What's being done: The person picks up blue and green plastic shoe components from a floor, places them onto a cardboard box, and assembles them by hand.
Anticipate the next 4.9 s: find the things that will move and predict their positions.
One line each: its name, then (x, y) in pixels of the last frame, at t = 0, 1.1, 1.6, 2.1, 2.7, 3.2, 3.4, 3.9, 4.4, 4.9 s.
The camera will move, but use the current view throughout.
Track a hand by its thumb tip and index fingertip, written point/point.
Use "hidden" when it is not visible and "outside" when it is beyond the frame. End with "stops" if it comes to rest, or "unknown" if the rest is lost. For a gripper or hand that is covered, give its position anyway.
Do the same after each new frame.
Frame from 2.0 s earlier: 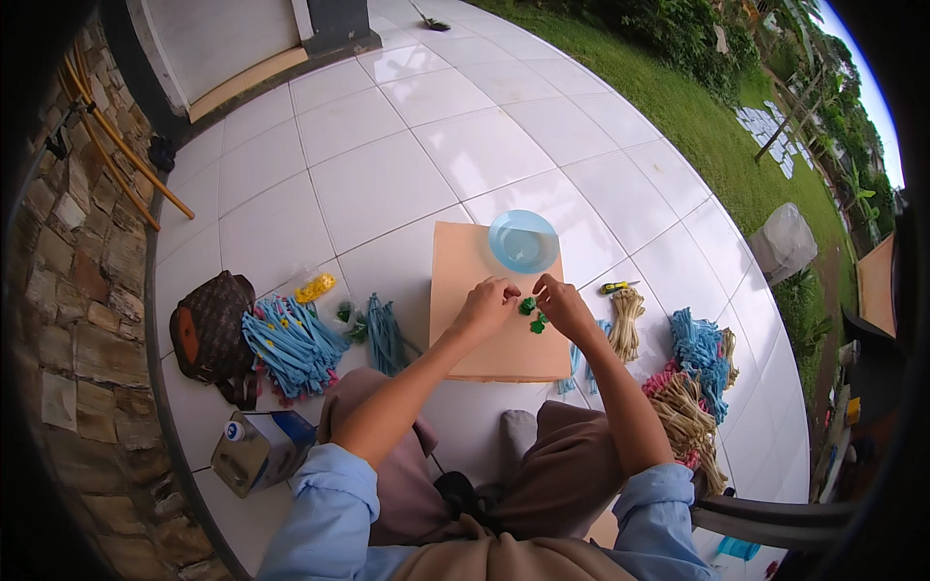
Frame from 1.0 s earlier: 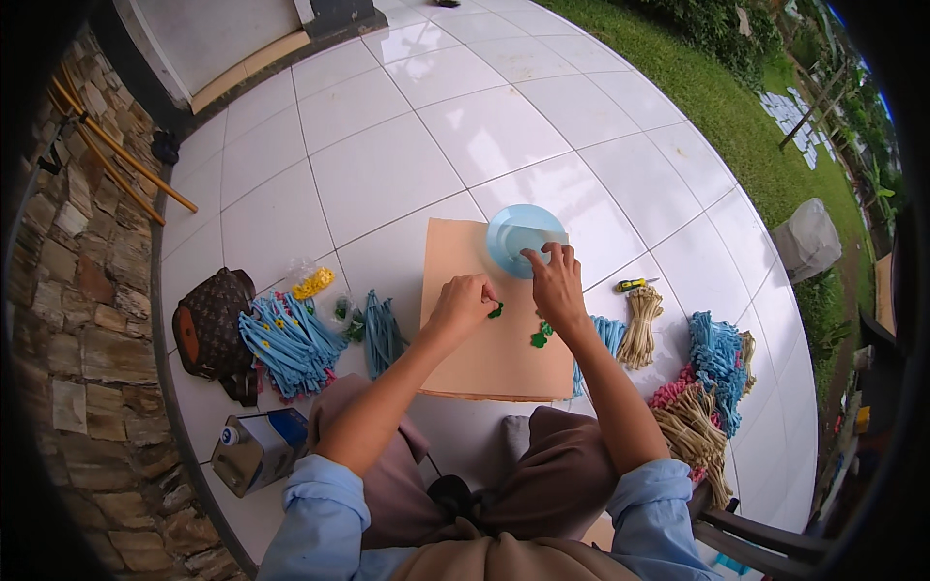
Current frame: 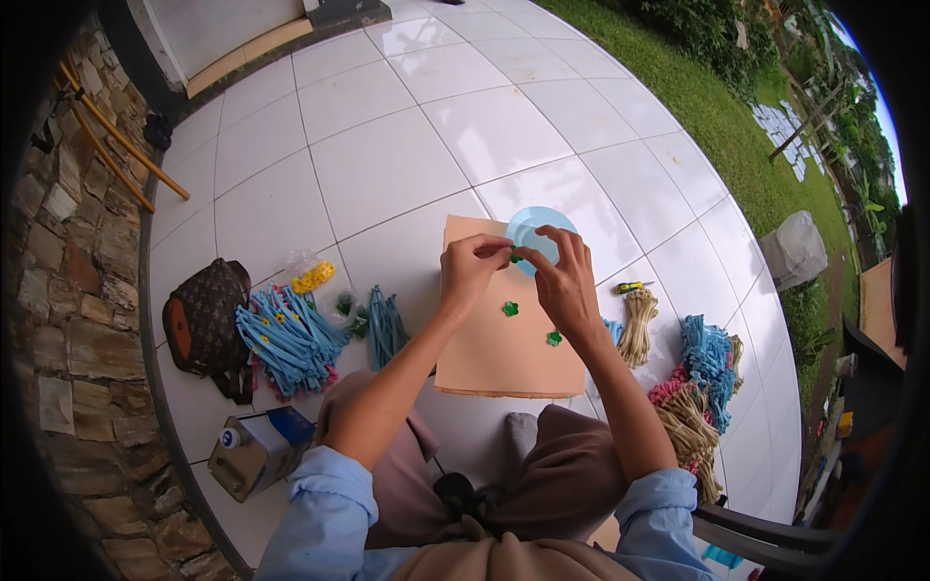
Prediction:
green plastic flower: (516, 257) (486, 261) stops
green plastic flower: (510, 308) (510, 308) (515, 307) (509, 253) (511, 247) (481, 270) (475, 277) hidden hidden hidden
green plastic flower: (557, 310) (557, 310) (557, 310) (557, 310) (557, 310) (557, 310) (557, 310) (561, 305) (517, 262) (514, 255)
left hand: (508, 249)/(508, 242) (511, 295)/(506, 286) (511, 309)/(508, 300) (502, 250)/(508, 242) (501, 243)/(484, 233) (475, 262)/(468, 255) (470, 269)/(467, 264) (495, 263)/(491, 263) (510, 261)/(507, 260) (506, 254)/(503, 254)
right hand: (543, 268)/(524, 251) (559, 275)/(543, 258) (564, 269)/(552, 248) (545, 261)/(532, 242) (541, 266)/(519, 249) (579, 268)/(576, 250) (576, 309)/(580, 292) (564, 305)/(574, 284) (553, 275)/(545, 254) (561, 269)/(545, 248)

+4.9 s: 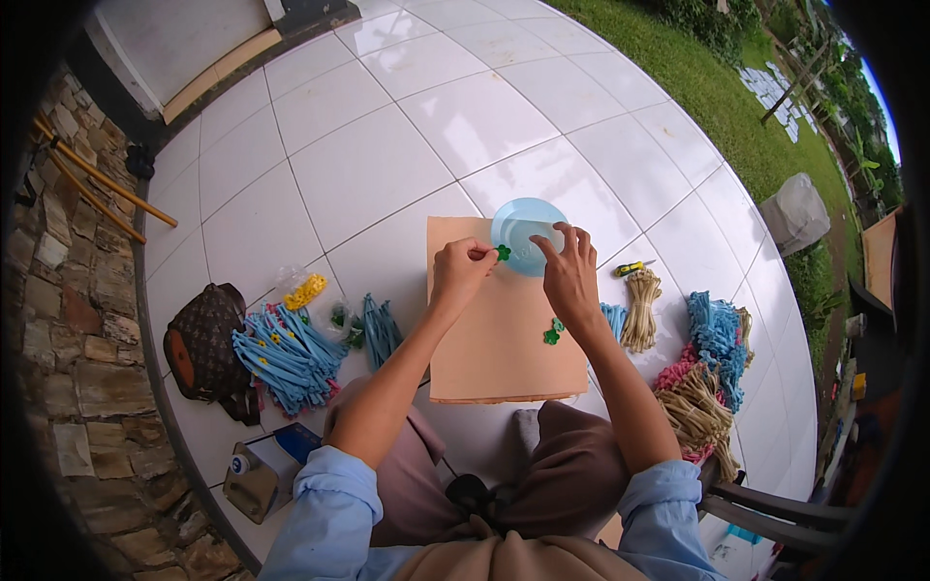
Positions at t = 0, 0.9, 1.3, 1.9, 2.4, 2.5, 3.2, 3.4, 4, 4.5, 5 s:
green plastic flower: (503, 253) (504, 248) (453, 240) stops
green plastic flower: (558, 325) (558, 325) (558, 325) (561, 323) (537, 280) (520, 269) (508, 247) (507, 245) (511, 245) (501, 290) (495, 291)
left hand: (495, 252)/(492, 252) (495, 247)/(500, 252) (447, 239)/(441, 240) (496, 250)/(483, 254) (531, 279)/(530, 271) (516, 266)/(514, 259) (499, 245)/(496, 237) (499, 243)/(492, 233) (501, 243)/(493, 235) (495, 282)/(494, 281) (501, 276)/(491, 277)
right hand: (554, 262)/(535, 241) (536, 263)/(516, 250) (564, 256)/(557, 237) (568, 313)/(564, 297) (542, 278)/(550, 252) (549, 266)/(546, 242) (554, 259)/(536, 237) (540, 259)/(521, 243) (540, 262)/(521, 247) (561, 299)/(558, 280) (554, 332)/(552, 311)

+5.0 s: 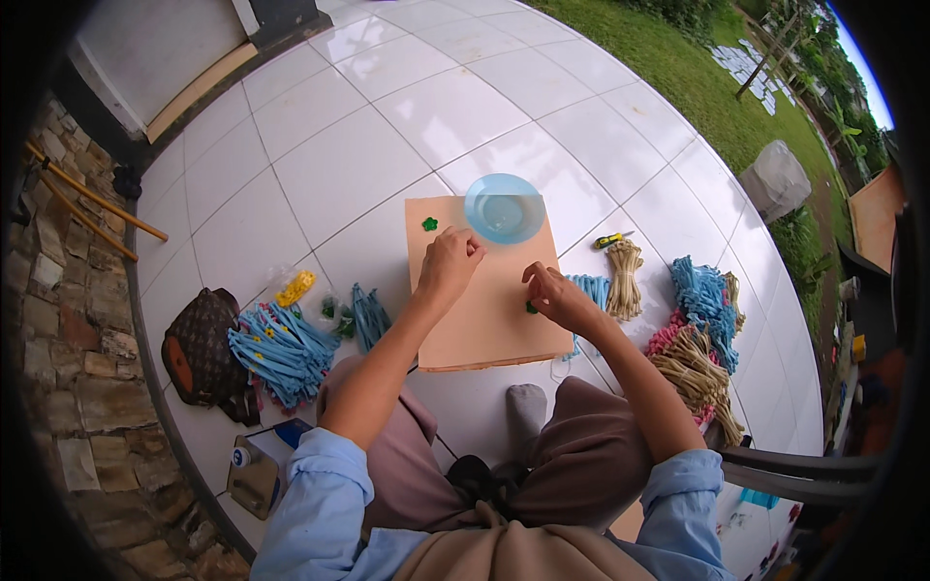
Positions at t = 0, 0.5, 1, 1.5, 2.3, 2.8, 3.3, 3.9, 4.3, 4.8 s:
green plastic flower: (532, 306) (480, 233) (474, 227) (475, 222) (459, 238) stops
clear bag of yellow flowers: (292, 286) (292, 286) (292, 286) (292, 286) (292, 286) (292, 286) (292, 286) (301, 281) (301, 278) (293, 225)
left hand: (479, 249)/(469, 251) (476, 233)/(473, 226) (469, 226)/(468, 221) (471, 219)/(472, 217) (456, 230)/(455, 229) (448, 251)/(442, 252) (235, 254)/(251, 262) (287, 270)/(271, 273) (291, 284)/(277, 283) (263, 200)/(289, 202)
right hand: (536, 300)/(531, 279) (515, 236)/(510, 212) (527, 236)/(509, 223) (507, 228)/(485, 219) (529, 210)/(514, 187) (522, 220)/(512, 199) (383, 224)/(379, 198) (295, 269)/(307, 247) (308, 274)/(314, 251) (308, 193)/(320, 164)

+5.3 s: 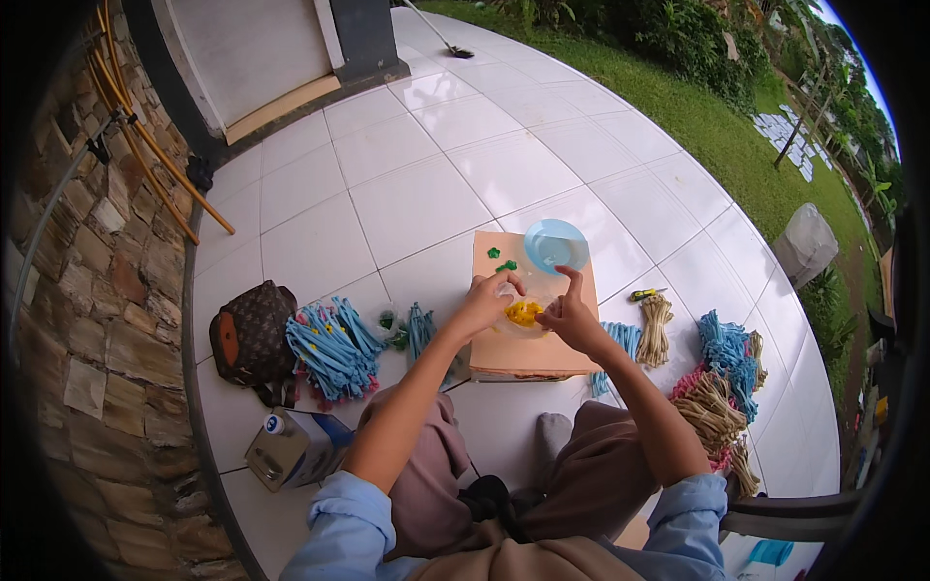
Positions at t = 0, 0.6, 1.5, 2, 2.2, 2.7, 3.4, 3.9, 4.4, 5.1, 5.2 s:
clear bag of yellow flowers: (523, 309) (519, 326) (520, 336) stops
yellow plastic flower: hidden hidden hidden (539, 278) (539, 275) (550, 266) (572, 306) (563, 315) stops
yellow plastic flower: hidden hidden hidden hidden hidden hidden hidden hidden (562, 275) (574, 304) (574, 304)
left hand: (511, 296)/(513, 292) (506, 325)/(513, 303) (504, 326)/(512, 297) (540, 295)/(530, 273) (543, 287)/(535, 269) (541, 269)/(544, 260) (549, 279)/(546, 272) (551, 278)/(549, 274) (554, 274)/(556, 266) (549, 281)/(549, 277) (551, 281)/(551, 277)
right hand: (538, 310)/(563, 271) (532, 314)/(532, 280) (527, 316)/(525, 276) (547, 284)/(564, 244) (546, 279)/(565, 240) (556, 268)/(572, 236) (575, 306)/(589, 280) (558, 281)/(567, 248) (565, 277)/(582, 242) (566, 275)/(579, 252) (561, 278)/(573, 251)

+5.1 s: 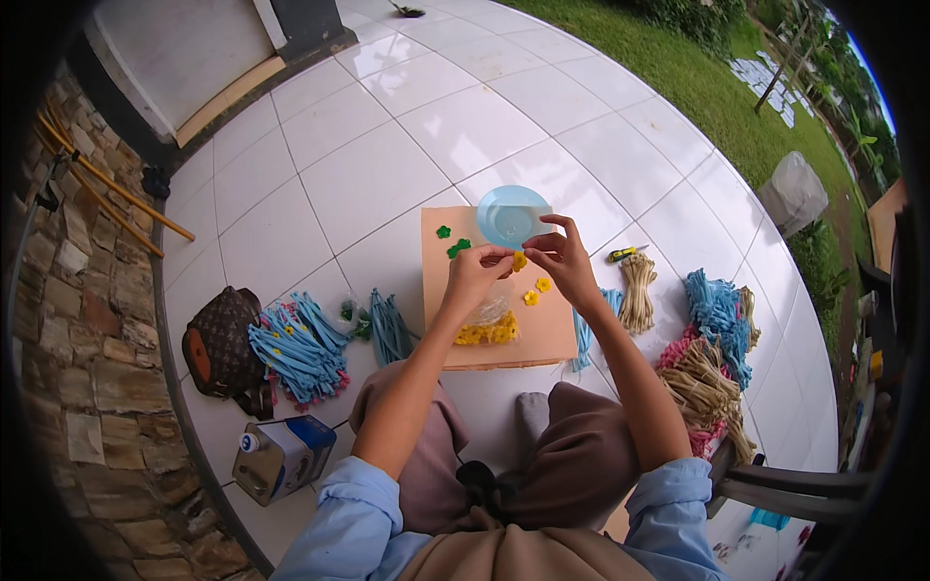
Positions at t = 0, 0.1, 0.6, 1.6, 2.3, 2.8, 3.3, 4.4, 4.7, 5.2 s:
clear bag of yellow flowers: (487, 325) (487, 325) (487, 325) (468, 334) (482, 321) (469, 322) (339, 236) (354, 270) stops
yellow plastic flower: (516, 259) (514, 262) (508, 277) stops
left hand: (511, 258)/(511, 253) (513, 258)/(514, 254) (502, 269)/(507, 264) (463, 339)/(462, 297) (471, 312)/(455, 283) (450, 303)/(439, 279) (327, 236)/(313, 218) (389, 254)/(388, 277) (489, 270)/(477, 265) (499, 273)/(499, 275)
right hand: (530, 251)/(544, 222) (524, 256)/(537, 223) (532, 267)/(540, 245) (476, 317)/(461, 279) (555, 292)/(557, 256) (482, 297)/(497, 252) (357, 234)/(366, 188) (421, 244)/(424, 219) (535, 266)/(532, 250) (538, 298)/(528, 278)

